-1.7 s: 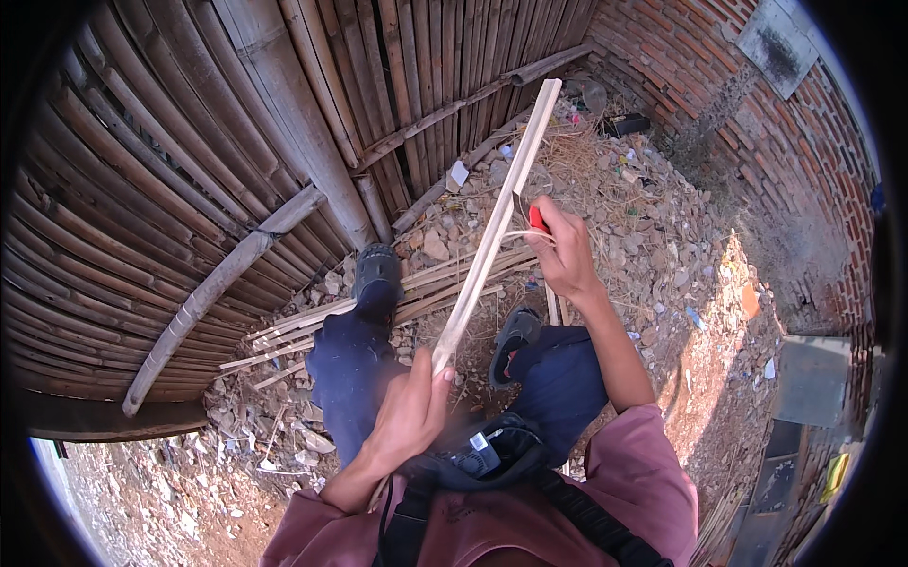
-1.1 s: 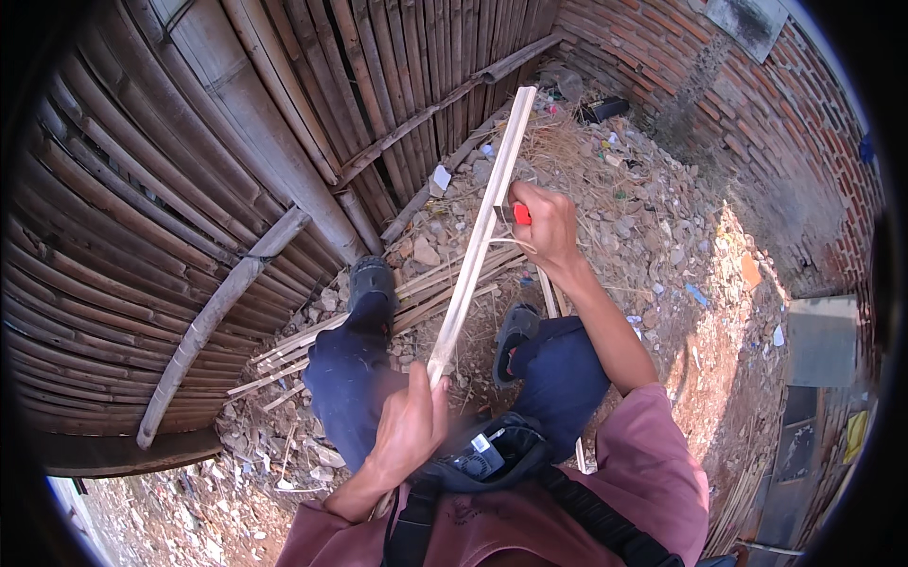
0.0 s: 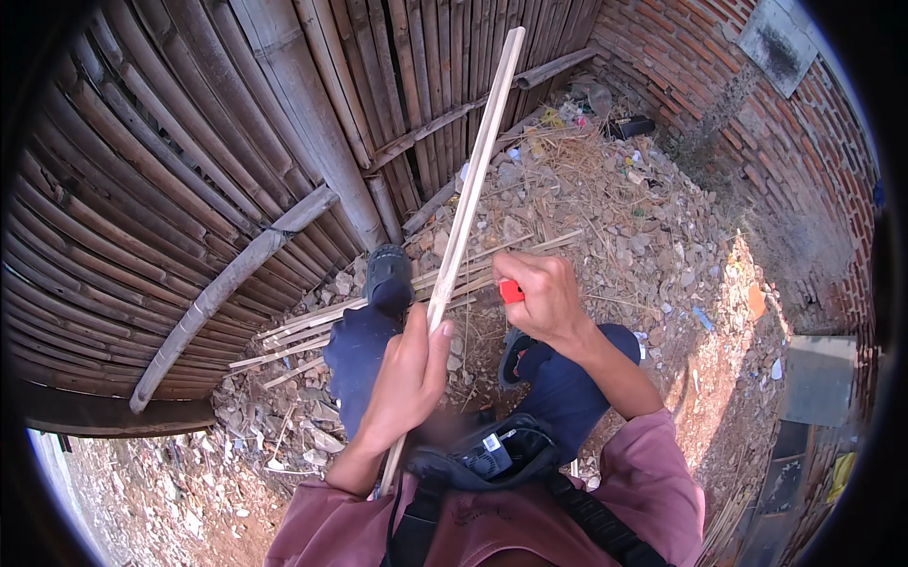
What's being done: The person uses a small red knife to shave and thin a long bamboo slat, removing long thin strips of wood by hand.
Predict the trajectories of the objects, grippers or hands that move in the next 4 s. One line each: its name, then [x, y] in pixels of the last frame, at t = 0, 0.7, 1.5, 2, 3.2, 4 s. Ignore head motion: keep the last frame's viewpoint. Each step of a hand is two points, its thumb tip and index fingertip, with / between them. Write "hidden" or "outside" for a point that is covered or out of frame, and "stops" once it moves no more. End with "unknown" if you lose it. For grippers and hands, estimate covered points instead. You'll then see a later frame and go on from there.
long pale bamboo slat: [451, 264] [471, 266] [472, 277] [475, 280] [472, 302] [456, 271]
small red utility knife: [512, 291] [490, 295] [549, 243] [488, 310] [547, 155] [565, 209]
left hand: [444, 326]/[437, 334] [460, 333]/[449, 334] [456, 351]/[447, 354] [460, 344]/[461, 355] [446, 378]/[445, 392] [436, 358]/[441, 370]
right hand: [510, 286]/[506, 275] [484, 282]/[484, 268] [542, 242]/[535, 233] [485, 299]/[481, 289] [551, 160]/[544, 156] [558, 213]/[554, 210]

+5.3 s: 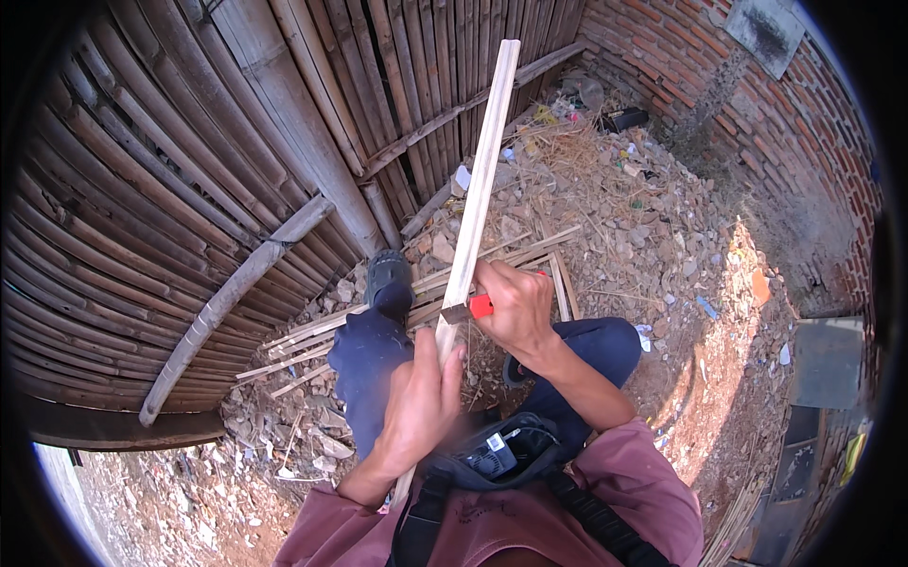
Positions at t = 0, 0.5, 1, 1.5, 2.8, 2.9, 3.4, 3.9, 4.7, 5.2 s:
long pale bamboo slat: [463, 269] [459, 273] [470, 293] [488, 316] [480, 257] [481, 256] [467, 255] [467, 257] [464, 264] [457, 273]
small red utility knife: [484, 305] [483, 290] [524, 198] [559, 117] [548, 215] [545, 214] [523, 208] [489, 298] [501, 281] [503, 278]
left hand: [462, 351]/[441, 350] [457, 347]/[436, 347] [456, 375]/[438, 377] [461, 402]/[445, 400] [447, 311]/[480, 349] [446, 312]/[479, 349] [437, 314]/[464, 348] [449, 320]/[467, 335] [452, 318]/[449, 326] [448, 317]/[440, 323]
right hand: [469, 288]/[476, 275] [474, 275]/[476, 261] [526, 200]/[521, 192] [558, 128]/[560, 128] [518, 200]/[500, 190] [510, 205]/[494, 195] [519, 212]/[521, 187] [471, 319]/[491, 292] [480, 302]/[492, 281] [486, 298]/[494, 281]

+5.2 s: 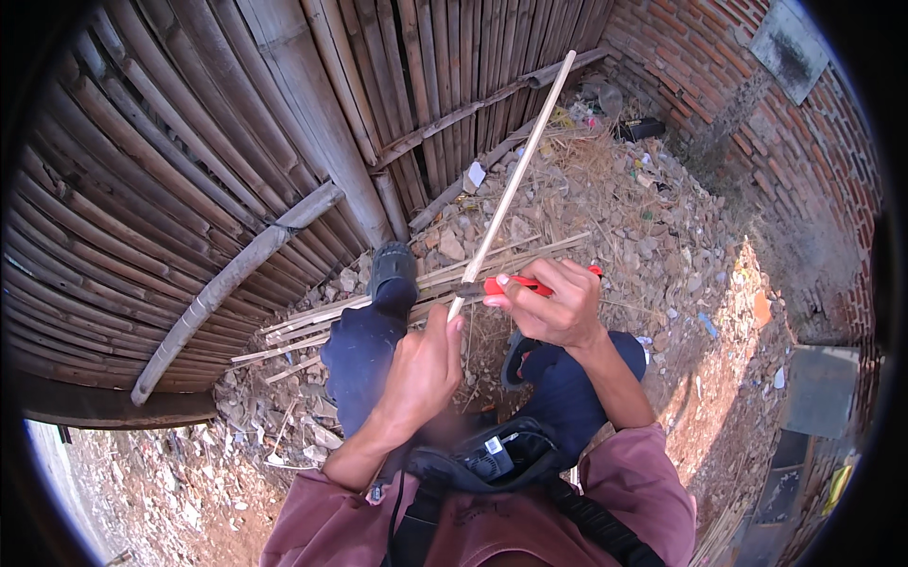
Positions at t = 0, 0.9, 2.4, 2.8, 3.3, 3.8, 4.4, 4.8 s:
small red utility knife: [516, 285] [513, 285] [521, 293] [506, 294] [506, 301] [501, 306] [494, 299] [490, 297]
right hand: [497, 303]/[507, 287] [493, 301]/[504, 289] [504, 310]/[513, 300] [497, 309]/[509, 294] [492, 307]/[508, 295] [480, 306]/[496, 295] [472, 300]/[492, 288] [464, 299]/[485, 287]

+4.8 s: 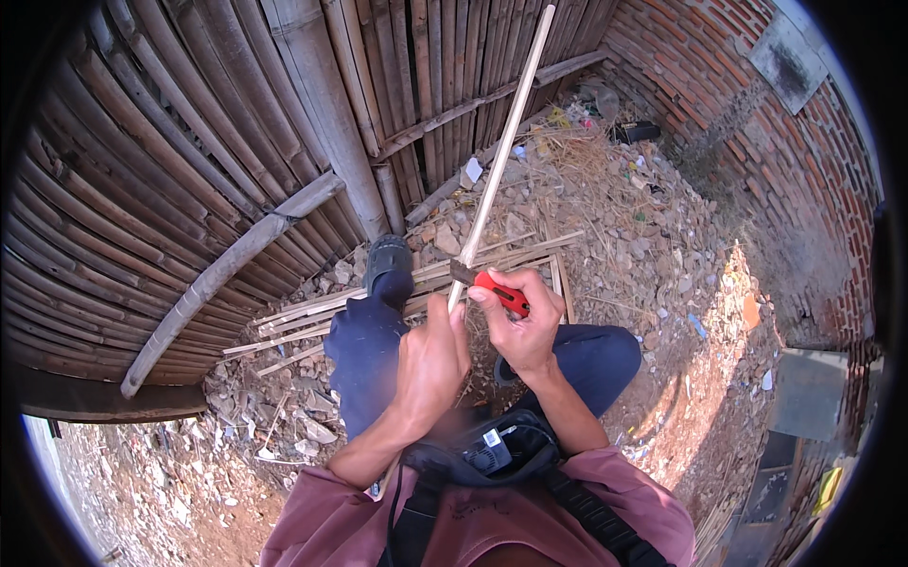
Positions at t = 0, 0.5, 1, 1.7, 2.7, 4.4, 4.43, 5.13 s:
small red utility knife: [497, 288] [496, 280] [494, 276] [501, 270] [491, 270] [498, 276] [497, 275] [517, 258]
right hand: [471, 289]/[492, 278] [483, 284]/[499, 271] [479, 286]/[495, 271] [481, 283]/[491, 262] [468, 281]/[483, 263] [473, 283]/[487, 267] [472, 284]/[485, 268] [491, 280]/[503, 259]

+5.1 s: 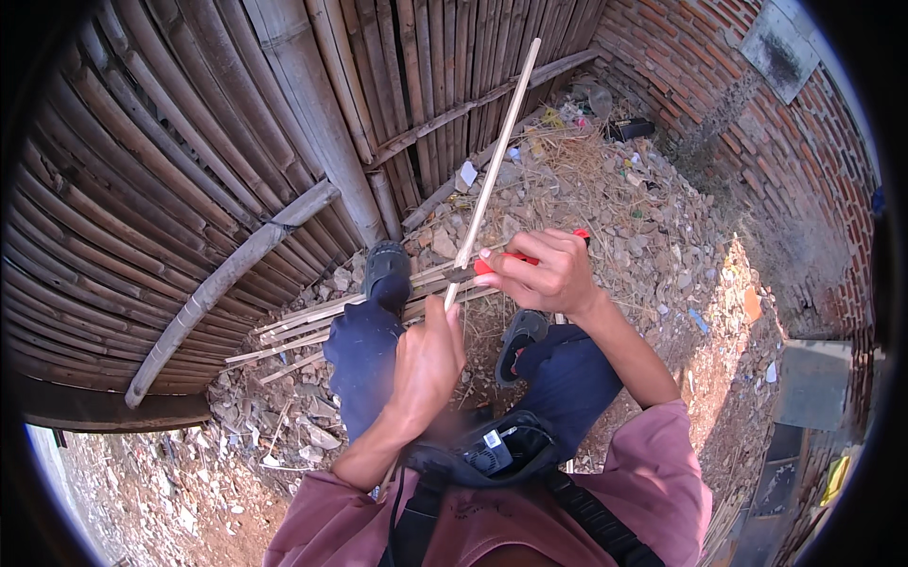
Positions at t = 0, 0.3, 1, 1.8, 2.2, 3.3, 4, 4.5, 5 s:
long pale bamboo slat: [461, 261] [450, 249] [462, 267] [471, 256] [474, 265] stops
small red utility knife: [508, 259] [477, 267] [577, 200] [501, 278] [641, 187] [560, 230] [500, 300] [513, 284] [592, 243]
left hand: [452, 310]/[442, 318] [449, 302]/[437, 309] [452, 309]/[450, 327] [461, 315]/[456, 323] [461, 328]/[450, 333] [463, 332]/[455, 339] [463, 329]/[454, 335] [462, 325]/[455, 339] [453, 325]/[453, 348]
right hand: [484, 282]/[495, 261] [457, 275]/[470, 259] [562, 193]/[566, 191] [476, 295]/[495, 270] [630, 181]/[625, 187] [548, 228]/[562, 225] [473, 317]/[494, 294] [486, 297]/[513, 279] [576, 240]/[583, 242]

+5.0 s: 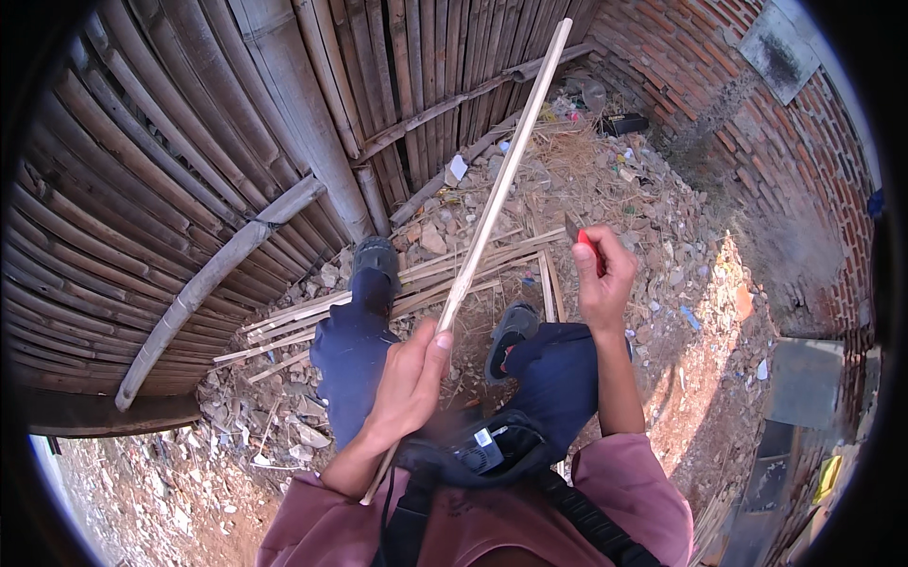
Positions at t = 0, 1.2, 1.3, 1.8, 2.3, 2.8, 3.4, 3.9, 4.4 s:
long pale bamboo slat: [470, 265] [480, 271] [479, 271] [480, 268] [477, 270] [490, 285] [483, 284] [463, 298] [441, 313]
small red utility knife: [587, 245] [582, 254] [543, 290] [511, 305] [512, 319] [536, 285] [538, 268] [554, 200] [621, 136]
left hand: [442, 330]/[442, 352] [448, 335]/[445, 346] [451, 335]/[448, 346] [452, 341]/[448, 348] [447, 344]/[443, 358] [448, 369]/[442, 384] [447, 372]/[439, 384] [431, 384]/[426, 395] [415, 405]/[406, 413]
right hand: [571, 242]/[577, 243] [554, 252]/[567, 251] [518, 294]/[539, 280] [484, 327]/[509, 300] [485, 341]/[508, 313] [504, 300]/[531, 279] [511, 278]/[539, 261] [532, 202]/[547, 194] [611, 128]/[621, 137]

